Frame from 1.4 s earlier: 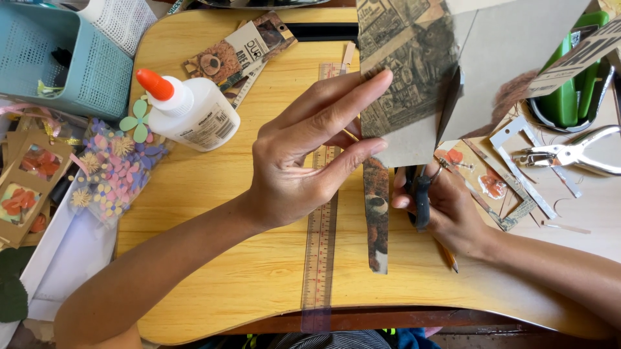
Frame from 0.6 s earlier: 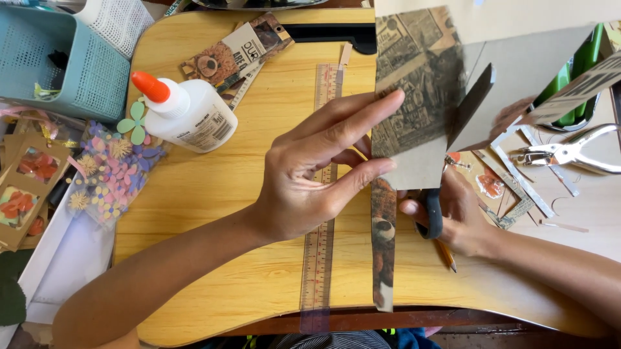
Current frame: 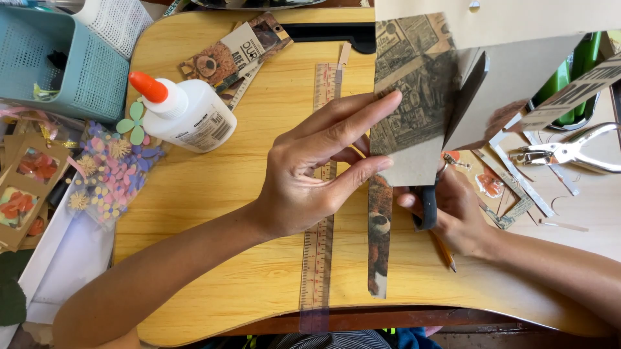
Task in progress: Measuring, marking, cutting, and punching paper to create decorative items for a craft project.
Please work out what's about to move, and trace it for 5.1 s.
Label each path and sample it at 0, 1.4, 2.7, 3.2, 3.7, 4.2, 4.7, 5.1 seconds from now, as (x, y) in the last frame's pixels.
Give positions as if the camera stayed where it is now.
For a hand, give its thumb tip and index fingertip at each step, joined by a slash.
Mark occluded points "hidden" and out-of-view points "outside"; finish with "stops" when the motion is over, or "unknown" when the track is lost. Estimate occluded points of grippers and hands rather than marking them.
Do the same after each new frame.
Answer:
black-handled scissors: (440, 163) (450, 156) (512, 204) (469, 201) (471, 216) (468, 226) (458, 227) (452, 223)
card with dark vintage print: (412, 105) (420, 117) (383, 110) (352, 127) (341, 142) (345, 138) stops
beige card with brown fur patch: (505, 92) (508, 103) (451, 141) (381, 175) (366, 198) (360, 201) stops
L-shaped paper piece with DAY lettering: (572, 92) (586, 80) (474, 190) (436, 202) (409, 233) (405, 235) (398, 239) (394, 237)
narrow bear-print paper strip: (379, 238) (381, 245) (258, 230) (260, 225) (223, 224) (215, 225) (209, 228) (208, 227)
left hand: (389, 158)/(390, 105) (394, 171)/(400, 119) (376, 143)/(380, 70) (387, 149)/(319, 146) (377, 169)/(360, 156) (380, 167)/(395, 141) (376, 171)/(392, 152) (373, 173)/(386, 156)
right hand: (406, 202)/(403, 178) (417, 199)/(413, 156) (511, 259)/(478, 221) (482, 249)/(452, 235) (486, 258)/(459, 254) (482, 279)/(451, 266) (468, 275)/(449, 265) (463, 272)/(446, 260)

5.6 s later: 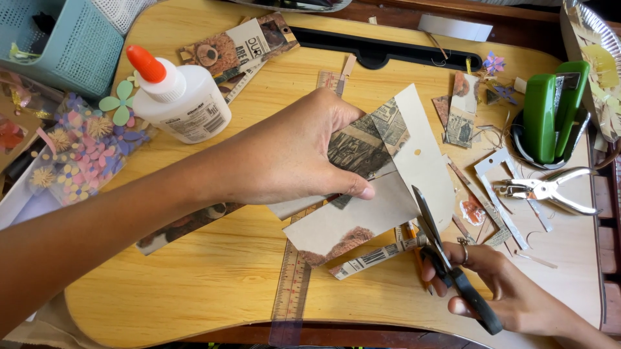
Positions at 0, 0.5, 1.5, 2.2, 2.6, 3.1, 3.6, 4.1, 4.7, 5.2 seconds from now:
black-handled scissors: (439, 253) (439, 252) (434, 246) (433, 242) (431, 241) (437, 243) stops
card with dark vintage print: (351, 153) (353, 154) (352, 153) (352, 153) (352, 153) (368, 170) (368, 169) (374, 179) (378, 180) (380, 181)
beige card with brown fur patch: (351, 221) (354, 221) (352, 221) (351, 221) (351, 223) (362, 236) (362, 236) (371, 249) (375, 249) (377, 250)
L-shaped paper piece with DAY lettering: (380, 256) (382, 254) (381, 254) (380, 254) (382, 255) (384, 260) (385, 262) (370, 283) (372, 287) (372, 290)
narrow bear-print paper strip: (187, 227) (191, 227) (189, 227) (187, 227) (187, 229) (200, 236) (200, 235) (213, 237) (216, 238) (217, 240)
left hand: (374, 190)/(389, 175) (376, 191)/(390, 176) (372, 189)/(385, 179) (372, 189)/(385, 179) (372, 189)/(388, 179) (391, 206)/(402, 187) (389, 204)/(402, 189) (392, 217)/(396, 200) (402, 217)/(419, 196) (404, 221)/(422, 198)
right hand: (449, 303)/(429, 285) (449, 303)/(427, 281) (439, 294)/(437, 287) (436, 287)/(443, 289) (435, 289)/(441, 285) (436, 293)/(433, 286) (435, 288)/(440, 288) (435, 291)/(435, 286) (437, 289)/(439, 287) (434, 289)/(440, 288)

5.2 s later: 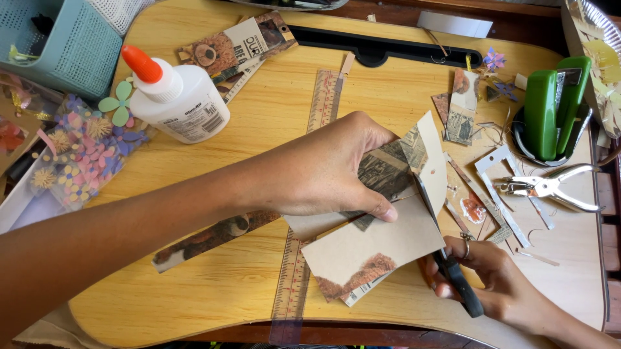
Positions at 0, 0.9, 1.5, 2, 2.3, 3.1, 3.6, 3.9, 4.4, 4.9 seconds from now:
black-handled scissors: (438, 238) (447, 242) (447, 240) (447, 238) (447, 240) (443, 234) (488, 144) (486, 115) (461, 135) (473, 136)
card with dark vintage print: (376, 178) (387, 191) (392, 200) (392, 201) (398, 208) (395, 204) (353, 146) (353, 155) (341, 168) (338, 170)
beige card with brown fur patch: (374, 248) (385, 259) (387, 265) (388, 267) (391, 277) (394, 265) (394, 177) (411, 175) (391, 178) (401, 173)
L-shaped paper piece with DAY lettering: (369, 288) (375, 300) (366, 310) (367, 311) (375, 319) (384, 305) (393, 258) stops
narrow bear-print paper strip: (213, 238) (226, 243) (233, 245) (234, 246) (239, 249) (239, 244) (273, 241) (306, 267) (297, 271) (310, 272)
left hand: (400, 218)/(418, 195) (413, 228)/(440, 195) (416, 238)/(456, 187) (414, 238)/(448, 201) (421, 251)/(456, 210) (421, 241)/(452, 198) (395, 157)/(403, 114) (400, 152)/(373, 159) (371, 160)/(374, 156) (362, 147)/(371, 140)
right hand: (432, 286)/(439, 285) (443, 283)/(451, 292) (441, 287)/(446, 286) (437, 284)/(436, 281) (438, 291)/(421, 266) (435, 279)/(431, 274) (476, 193)/(453, 191) (436, 177)/(444, 180) (411, 183)/(413, 185) (418, 179)/(429, 177)

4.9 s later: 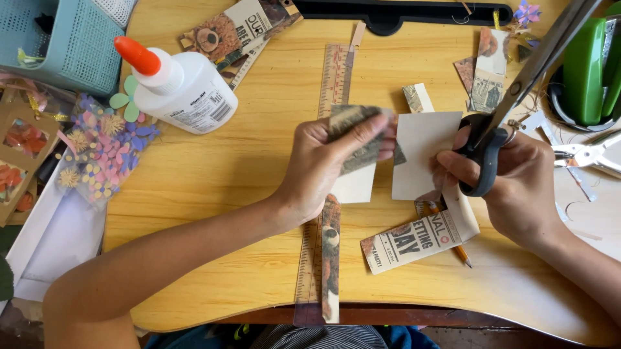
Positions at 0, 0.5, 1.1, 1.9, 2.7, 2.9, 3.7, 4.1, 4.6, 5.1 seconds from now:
black-handled scissors: (506, 105) (505, 104) (518, 94) (492, 158) (603, 110) (503, 170) (422, 190) stops
card with dark vintage print: (354, 153) (348, 139) (336, 136) (333, 86) (294, 69) (280, 67) (342, 141) (340, 140) (340, 142) (343, 146)
beige card with brown fur patch: (425, 155) (426, 153) (381, 167) (381, 167) (381, 167) (381, 167) hidden hidden hidden hidden
narrow bear-print paper strip: (330, 260) (325, 248) (336, 257) (394, 192) (485, 55) (488, 37) (532, 140) (533, 141) (533, 138) (529, 136)
left hand: (379, 127)/(390, 118) (327, 75)/(383, 96) (324, 90)/(361, 99) (267, 56)/(287, 13) (359, 100)/(372, 98) (349, 95)/(363, 86) (401, 169)/(419, 174) (401, 168)/(427, 172) (402, 166)/(428, 156) (406, 168)/(409, 192)
right hand: (443, 157)/(455, 154) (446, 153)/(456, 152) (463, 136)/(459, 126) (428, 229)/(429, 204) (592, 100)/(594, 71) (460, 222)/(440, 158) (398, 251)/(389, 224) (398, 251)/(386, 220) (395, 248)/(387, 220) (395, 246)/(390, 217)

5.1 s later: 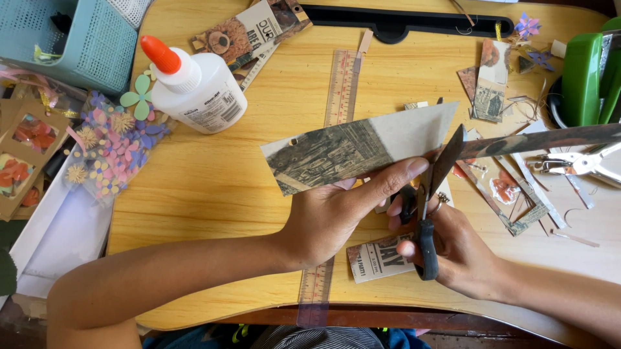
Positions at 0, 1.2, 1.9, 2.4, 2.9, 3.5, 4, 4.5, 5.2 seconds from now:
card with dark vintage print: (357, 147) (355, 146) (358, 149) (359, 149) (359, 149) (358, 149) (356, 140) (367, 158) (368, 164)
left hand: (418, 169)/(419, 193) (414, 167)/(436, 166) (415, 171)/(426, 165) (416, 172)/(423, 176) (417, 172)/(422, 184) (418, 169)/(414, 198) (409, 166)/(424, 180) (415, 187)/(429, 181) (406, 207)/(433, 182)
right hand: (401, 247)/(395, 219) (401, 245)/(395, 219) (400, 243)/(399, 225) (398, 239)/(399, 226) (396, 238)/(398, 225) (395, 235)/(399, 225) (403, 247)/(395, 224) (405, 244)/(399, 222) (402, 238)/(404, 225)

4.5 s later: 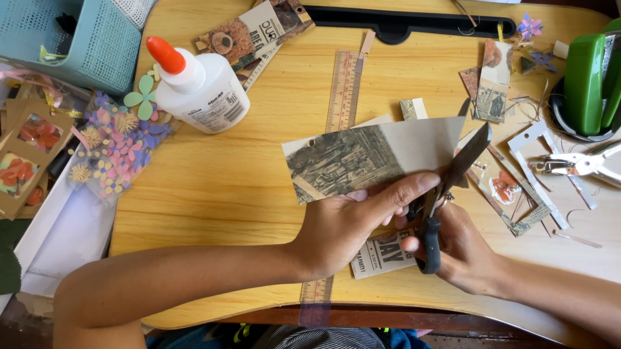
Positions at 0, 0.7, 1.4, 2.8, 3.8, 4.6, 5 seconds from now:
black-handled scissors: (439, 190) (440, 189) (441, 184) (507, 118) (469, 129) stops
card with dark vintage print: (371, 158) (371, 164) (372, 164) (353, 181) (333, 169) (339, 177) (337, 182)
left hand: (419, 186)/(432, 181) (410, 206)/(436, 181) (427, 186)/(434, 182) (332, 236)/(344, 213) (349, 173)/(372, 103) (360, 169)/(368, 134) (357, 174)/(368, 134)
right hand: (408, 244)/(402, 222) (405, 238)/(406, 224) (404, 231)/(405, 221) (451, 179)/(450, 169) (479, 166)/(493, 143) (434, 173)/(440, 160) (425, 177)/(429, 164)

